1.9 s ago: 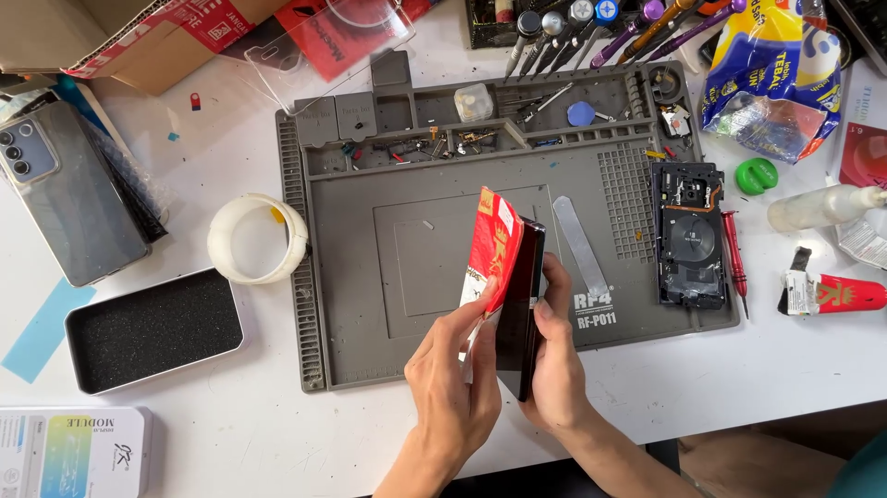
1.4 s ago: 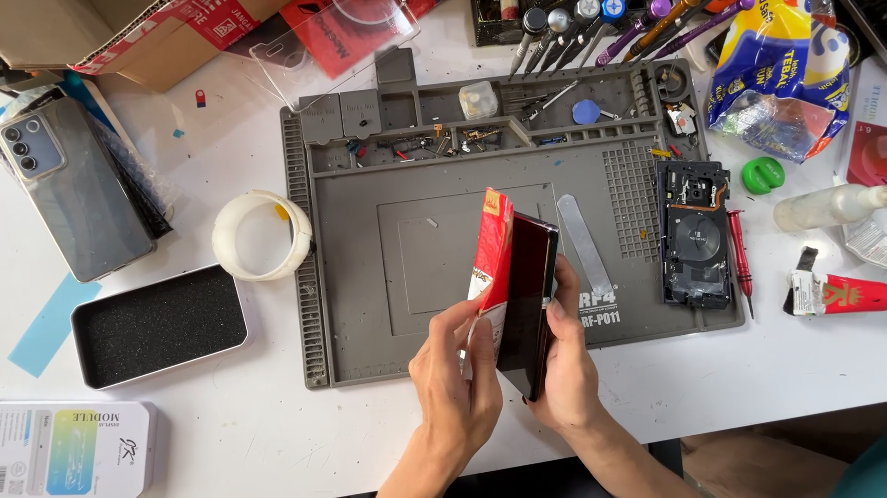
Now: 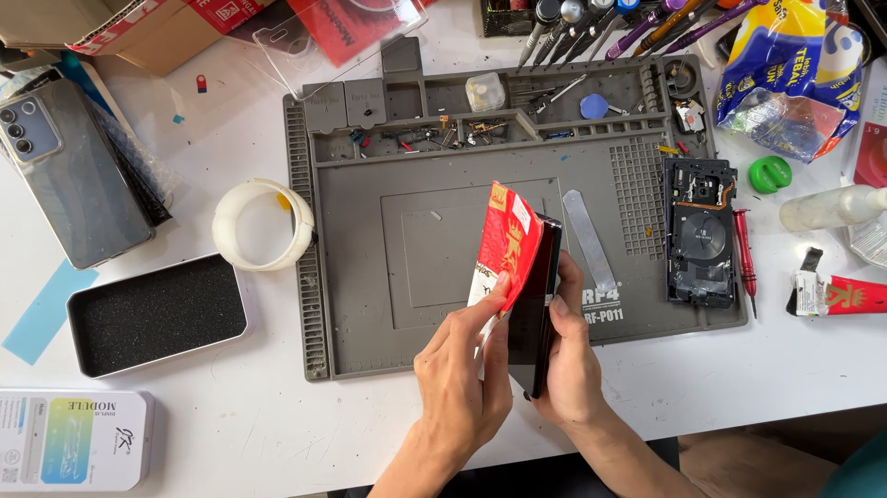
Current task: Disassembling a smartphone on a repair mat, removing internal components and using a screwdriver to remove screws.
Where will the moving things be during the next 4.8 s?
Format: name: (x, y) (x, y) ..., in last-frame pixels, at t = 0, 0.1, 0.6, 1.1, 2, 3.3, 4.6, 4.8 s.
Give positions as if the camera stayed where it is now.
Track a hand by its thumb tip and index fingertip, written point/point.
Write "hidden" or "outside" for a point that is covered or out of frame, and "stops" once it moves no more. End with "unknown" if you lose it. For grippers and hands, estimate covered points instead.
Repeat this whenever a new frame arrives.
Huawei smartphone with open back: (535, 304) (535, 305) (537, 305) (537, 298) (510, 276) (549, 283) (514, 262) (514, 267)
red and white padded envelope: (503, 266) (503, 266) (505, 264) (380, 272) (460, 297) (395, 280) (384, 277) (384, 277)
left hand: (491, 325)/(498, 301) (492, 326)/(499, 301) (488, 322)/(496, 300) (354, 312)/(350, 293) (471, 344)/(473, 312) (379, 310)/(367, 281) (527, 330)/(508, 297) (529, 328)/(513, 304)
right hand: (555, 299)/(545, 254) (554, 299)/(544, 256) (559, 299)/(553, 254) (576, 307)/(542, 249) (499, 328)/(503, 293) (589, 302)/(582, 253) (529, 341)/(528, 301) (535, 342)/(530, 305)

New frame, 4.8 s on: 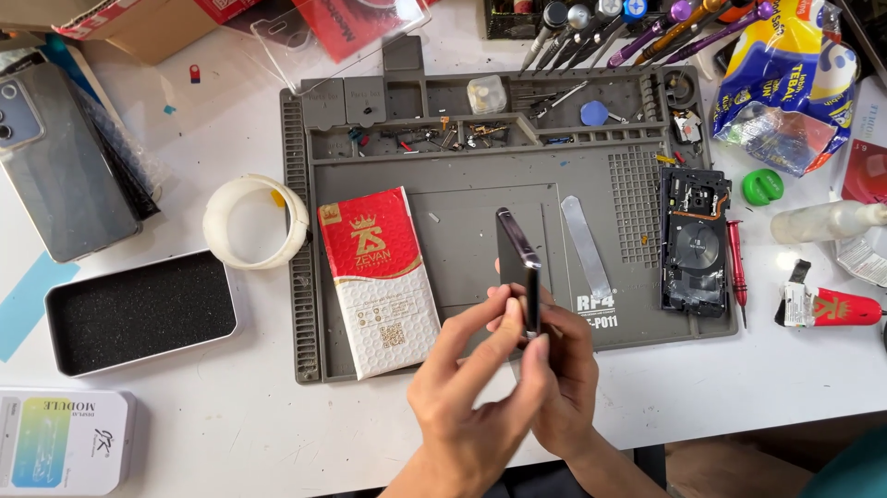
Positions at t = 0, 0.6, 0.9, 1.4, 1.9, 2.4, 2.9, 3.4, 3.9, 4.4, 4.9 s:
Huawei smartphone with open back: (518, 274) (561, 267) (573, 268) (575, 266) (550, 285) (533, 295) (539, 296) (546, 294) (551, 302) (537, 309) (531, 299)
left hand: (533, 336)/(518, 312) (576, 331)/(562, 311) (587, 327)/(574, 306) (588, 328)/(535, 295) (398, 286)/(330, 256) (395, 292)/(341, 262) (520, 388)/(511, 339) (524, 438)/(516, 391) (434, 365)/(409, 344) (540, 368)/(540, 350) (539, 358)/(543, 375)
right hand: (536, 349)/(532, 313) (587, 314)/(533, 272) (592, 314)/(554, 292) (571, 349)/(587, 279) (597, 280)/(525, 242) (584, 288)/(505, 252) (596, 299)/(507, 261) (600, 302)/(514, 260) (610, 316)/(523, 256) (585, 346)/(531, 269) (538, 362)/(532, 265)

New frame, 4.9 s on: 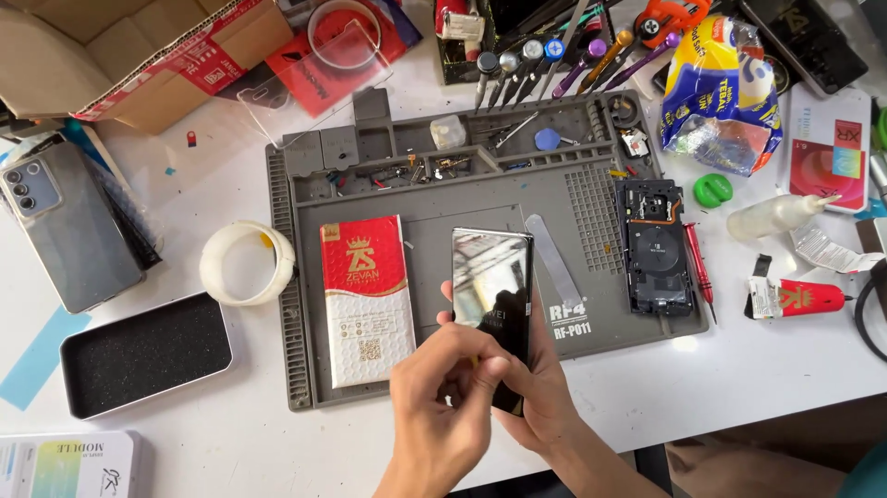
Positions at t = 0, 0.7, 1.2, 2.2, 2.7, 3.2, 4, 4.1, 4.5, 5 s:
Huawei smartphone with open back: (491, 304) (494, 311) (473, 288) (466, 313) stops
red and white padded envelope: (367, 300) (364, 303) (451, 291) (421, 297) (427, 302) stops
left hand: (496, 355)/(500, 370) (386, 317)/(294, 292) (466, 355)/(461, 311) (451, 317)/(424, 321) unknown
right hand: (495, 358)/(493, 275) (537, 294)/(464, 274) (491, 358)/(478, 311) (484, 345)/(500, 291) (544, 335)/(536, 307) (666, 252)/(700, 229) (682, 187)/(697, 183) (674, 191)/(689, 184) (671, 193)/(685, 190) (690, 187)/(710, 179)

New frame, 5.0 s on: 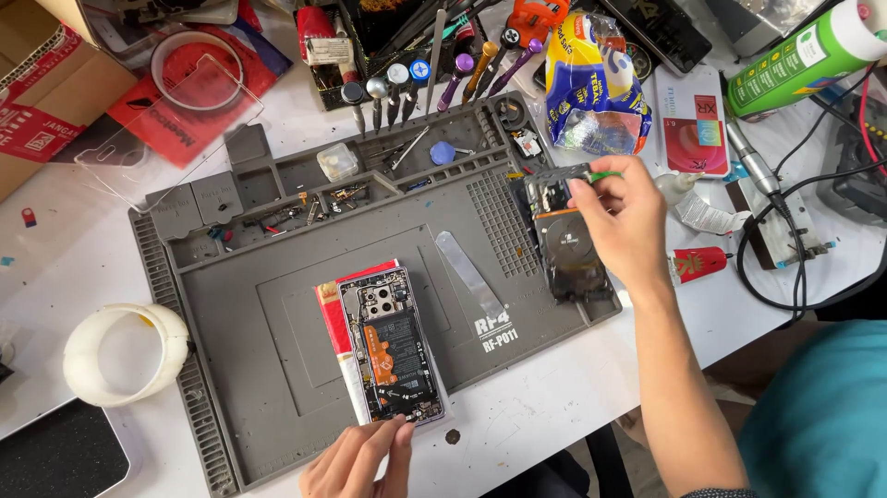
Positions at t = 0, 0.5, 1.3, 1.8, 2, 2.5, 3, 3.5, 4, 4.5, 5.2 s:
black inner cover with charging coil: (568, 235) (572, 239) (622, 239) (605, 240) (595, 244) (579, 266) (568, 260) (562, 263) (550, 267) (579, 283) (547, 293)
left hand: (404, 421)/(402, 423) (417, 415)/(428, 431) (211, 451)/(271, 469) (202, 427)/(239, 434) (248, 426)/(247, 424) (531, 301)/(530, 303) (524, 289)/(521, 304) (521, 289)/(516, 275) (516, 257)/(517, 256) (482, 239)/(487, 243) (516, 307)/(510, 294)
right hand: (576, 185)/(593, 174) (593, 206)/(616, 182) (655, 214)/(683, 191) (637, 217)/(657, 199) (627, 219)/(644, 200) (605, 243)/(623, 220) (541, 282)/(559, 249) (536, 279)/(554, 249) (524, 287)/(544, 250) (560, 295)/(581, 262) (566, 291)/(551, 292)

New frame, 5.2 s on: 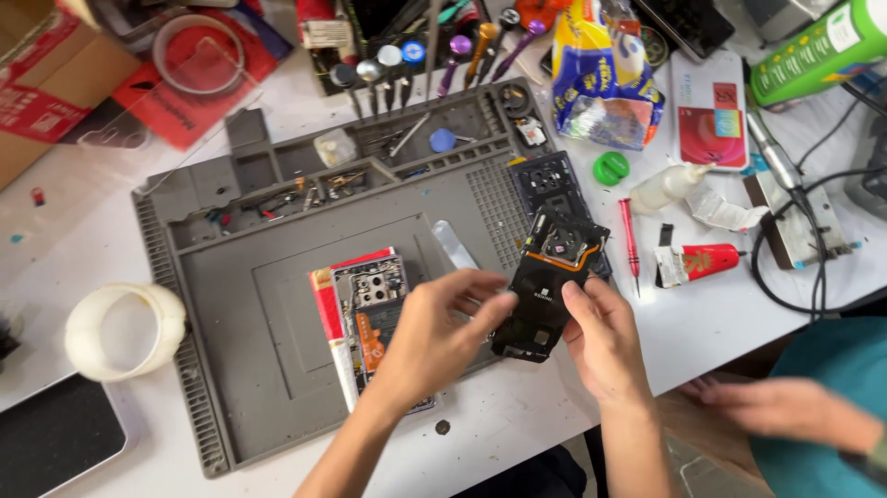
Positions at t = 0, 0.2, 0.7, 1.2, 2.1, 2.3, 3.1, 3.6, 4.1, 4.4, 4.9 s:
black inner cover with charging coil: (547, 285) (531, 286) (489, 287) (455, 296) (381, 337) (386, 334) (459, 296) (395, 321) (420, 328) stops
left hand: (511, 297)/(507, 284) (497, 300)/(496, 287) (457, 303)/(457, 292) (425, 319)/(424, 308) (357, 368)/(352, 356) (370, 369)/(362, 356) (424, 350)/(419, 312) (372, 346)/(404, 304) (386, 341)/(444, 313) (397, 349)/(450, 319) (395, 351)/(445, 318)
right hand: (567, 283)/(551, 284) (567, 280)/(539, 280) (542, 281)/(545, 271) (544, 291)/(547, 280) (530, 310)/(518, 297) (513, 307)/(495, 297) (482, 332)/(478, 326) (511, 348)/(496, 329) (574, 237)/(572, 232) (575, 235)/(575, 237) (528, 264)/(529, 264)

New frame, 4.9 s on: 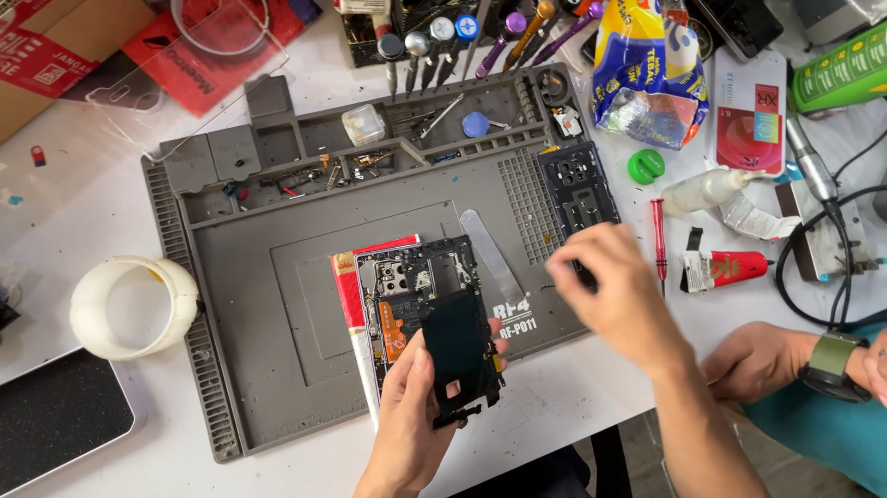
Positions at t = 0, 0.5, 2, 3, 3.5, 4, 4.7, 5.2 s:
black inner cover with charging coil: (450, 329) (450, 331) (550, 339) (572, 283) (581, 288) (548, 286) (523, 286) (459, 312)
left hand: (425, 350)/(472, 316) (426, 355)/(468, 316) (528, 400)/(523, 360) (463, 377)/(481, 369) (478, 345)/(498, 344) (325, 398)/(314, 402) (364, 433)/(389, 407) (381, 427)/(362, 418)
right hand: (558, 264)/(559, 264) (558, 270)/(554, 266) (577, 291)/(551, 282) (588, 305)/(563, 272) (599, 310)/(579, 273) (546, 312)/(542, 272) (523, 315)/(520, 278) (464, 346)/(484, 291)

